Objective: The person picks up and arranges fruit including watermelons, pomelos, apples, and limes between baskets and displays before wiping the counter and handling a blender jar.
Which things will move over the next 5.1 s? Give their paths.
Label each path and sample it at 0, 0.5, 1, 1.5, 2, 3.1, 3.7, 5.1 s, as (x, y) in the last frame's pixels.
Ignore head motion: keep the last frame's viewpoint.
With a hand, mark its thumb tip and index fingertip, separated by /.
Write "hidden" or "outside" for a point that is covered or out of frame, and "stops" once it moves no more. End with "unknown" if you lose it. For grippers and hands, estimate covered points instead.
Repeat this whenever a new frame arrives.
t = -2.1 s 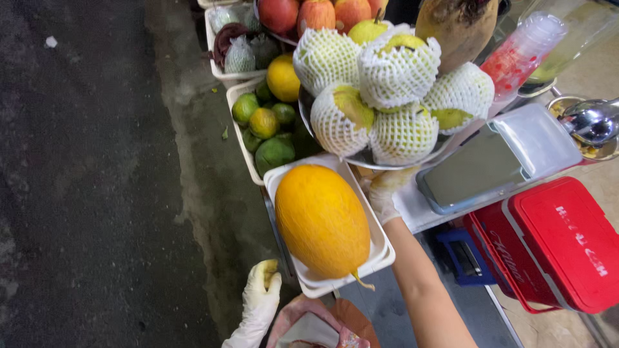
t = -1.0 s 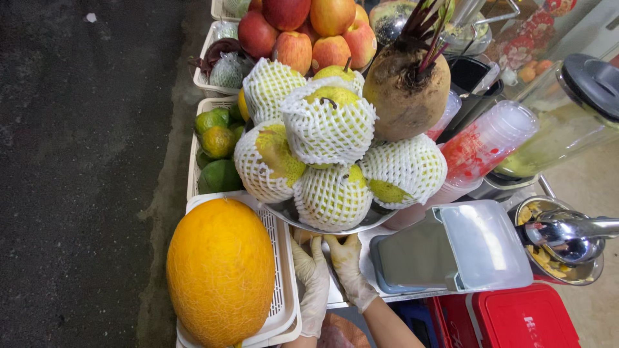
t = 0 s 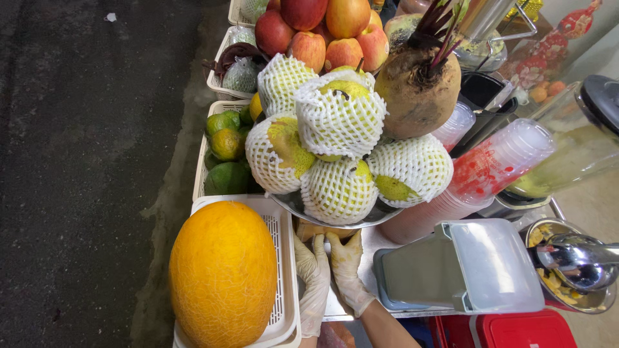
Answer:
metal tray of stacked red apples: (321, 37) (321, 37) (321, 37) (321, 37) (321, 37) (321, 37) (321, 37) (351, 9)
left hand: (322, 234)/(283, 219) outside (117, 229)/(123, 196) (115, 81)/(128, 67) (178, 16)/(195, 7) outside outside outside/(369, 33)
right hand: (329, 231)/(342, 219) (326, 292)/(343, 280) (159, 282)/(166, 263) (157, 152)/(165, 149) (177, 61)/(184, 64) outside/(313, 1) (297, 28)/(325, 53) (308, 75)/(345, 93)

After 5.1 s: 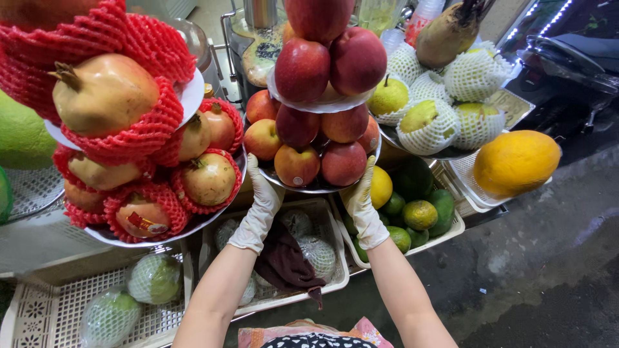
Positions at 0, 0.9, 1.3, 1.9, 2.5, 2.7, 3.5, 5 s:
metal tray of net-wrapped pears: (440, 102) (440, 102) (440, 102) (432, 108) (431, 107) (428, 109) (419, 106) (420, 123)
left hand: (248, 155)/(272, 141) (321, 205)/(333, 203) (375, 172)/(373, 161) (354, 123)/(380, 123) (356, 122)/(384, 121) (357, 121)/(386, 120) (358, 120)/(381, 118) (237, 163)/(264, 142)
right hand: (377, 159)/(349, 146) (452, 171)/(432, 158) (476, 158)/(454, 142) (485, 142)/(451, 123) (489, 143)/(461, 124) (485, 142)/(457, 124) (484, 132)/(455, 118) (380, 135)/(348, 130)

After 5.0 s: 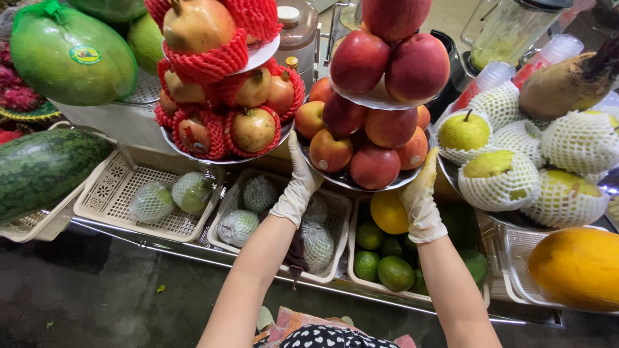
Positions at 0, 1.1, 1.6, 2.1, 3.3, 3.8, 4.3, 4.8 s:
metal tray of stacked red apples: (366, 133) (341, 129) stops
metal tray of red-netted pomegranates: (227, 104) (227, 104) (241, 113) (249, 115) (222, 107) (209, 123) stops
left hand: (288, 130)/(320, 121) (262, 171)/(268, 165) (216, 134)/(217, 119) (218, 132)/(227, 121) (217, 143)/(217, 127) (326, 181)/(317, 149) (311, 182)/(312, 160) (222, 266)/(211, 238)
right hand: (438, 148)/(408, 135) (369, 213)/(359, 196) (288, 151)/(282, 140) (298, 146)/(293, 137) (266, 131)/(261, 121) (357, 186)/(365, 180) (347, 215)/(352, 206) (327, 250)/(327, 235)

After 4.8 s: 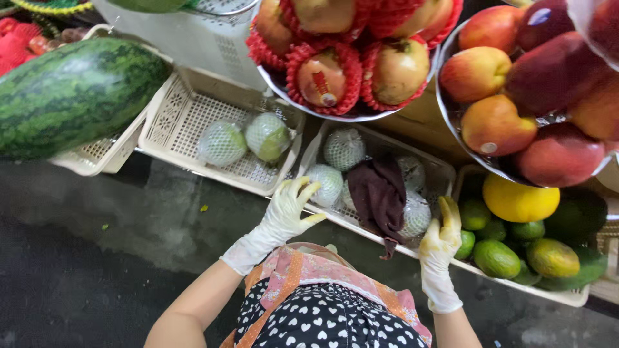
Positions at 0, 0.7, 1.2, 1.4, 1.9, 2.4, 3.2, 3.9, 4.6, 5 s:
dark maroon cloth: (378, 196) (378, 196) (381, 188) (371, 175) (417, 198) (535, 285) (517, 281) (537, 333) (595, 247) (478, 188)
white basket of limes and mangoes: (527, 237) (527, 237) (527, 237) (527, 237) (527, 237) (527, 237) (489, 204) (446, 274) (437, 295) (422, 296)
left hand: (322, 215)/(315, 185) (209, 187)/(190, 168) (266, 201)/(267, 175) (284, 195)/(290, 169) (321, 199)/(324, 167) (470, 193)/(470, 169) (459, 141)/(442, 137) (381, 277)/(383, 268) (370, 305)/(376, 295) (353, 312)/(356, 308)
right hand: (438, 217)/(443, 201) (378, 205)/(385, 185) (343, 173)/(372, 153) (363, 182)/(389, 165) (468, 210)/(463, 200) (612, 291)/(607, 278) (553, 263)/(550, 249) (544, 303)/(533, 285) (580, 221)/(582, 208) (450, 212)/(431, 200)

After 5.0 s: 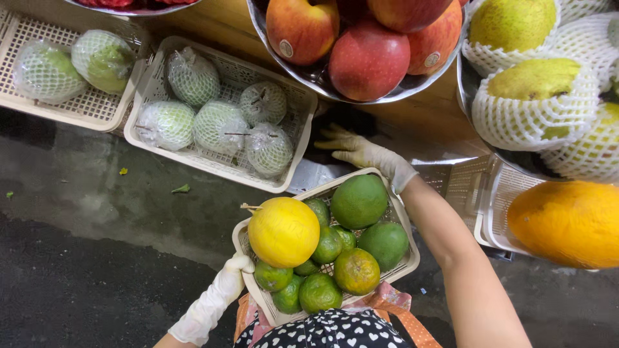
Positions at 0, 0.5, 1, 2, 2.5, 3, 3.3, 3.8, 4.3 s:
dark maroon cloth: (340, 130) (351, 155) (351, 155) (364, 146) (358, 161) (374, 162) (338, 128) (351, 162) (368, 170)
white basket of limes and mangoes: (326, 246) (331, 250) (321, 233) (273, 232) (272, 227) (279, 235) (279, 237) (271, 237) (277, 228)
left hand: (250, 265)/(255, 260) (256, 251)/(273, 234) (249, 226)/(268, 218) (188, 256)/(205, 243) (191, 251)/(210, 241) (200, 256)/(218, 244) (200, 261)/(218, 247) (194, 255)/(213, 244) (198, 247)/(218, 236)
right hand: (336, 161)/(321, 149) (393, 178)/(380, 176) (401, 203)/(397, 201) (329, 168)/(330, 141) (334, 192)/(332, 171) (403, 152)/(413, 131) (329, 153)/(334, 127) (340, 197)/(339, 179) (344, 186)/(353, 163)

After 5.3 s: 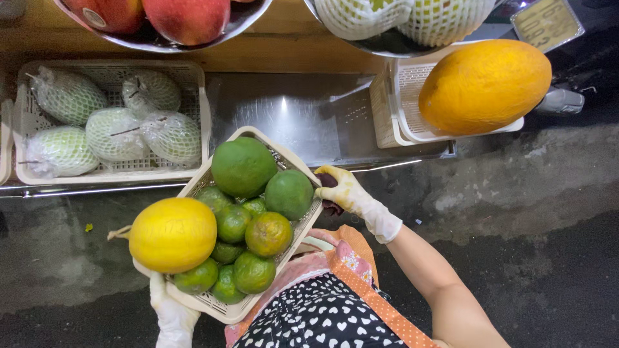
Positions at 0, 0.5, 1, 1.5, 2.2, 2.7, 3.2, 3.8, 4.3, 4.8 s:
dark maroon cloth: (329, 193) (389, 213) (389, 215) (373, 189) (367, 172) (389, 192) (400, 167) (403, 176) (436, 177) (401, 191)
white basket of limes and mangoes: (232, 224) (305, 186) (311, 164) (309, 132) (304, 115) (320, 114) stops
yellow-green lime: (268, 234) (268, 234) (268, 234) (268, 234) (268, 234) (268, 234) (290, 125) (241, 139) stops
round green lime: (253, 272) (253, 272) (253, 272) (253, 272) (253, 272) (253, 272) (253, 272) (253, 272) (284, 205) (310, 147)
left hand: (156, 267)/(177, 249) (209, 172)/(233, 162) (249, 219)/(251, 218) (241, 178)/(242, 177) (240, 154)/(240, 156) (306, 184)/(284, 147) (294, 150)/(270, 105) (337, 181)/(339, 140) (337, 163)/(331, 135) (299, 167)/(312, 109)
right hand: (318, 195)/(315, 182) (384, 196)/(382, 184) (392, 192)/(391, 181) (383, 166)/(382, 157) (377, 145)/(379, 137) (420, 183)/(410, 171) (407, 170)/(428, 158) (425, 174)/(425, 163) (474, 189)/(471, 169) (450, 185)/(435, 175)

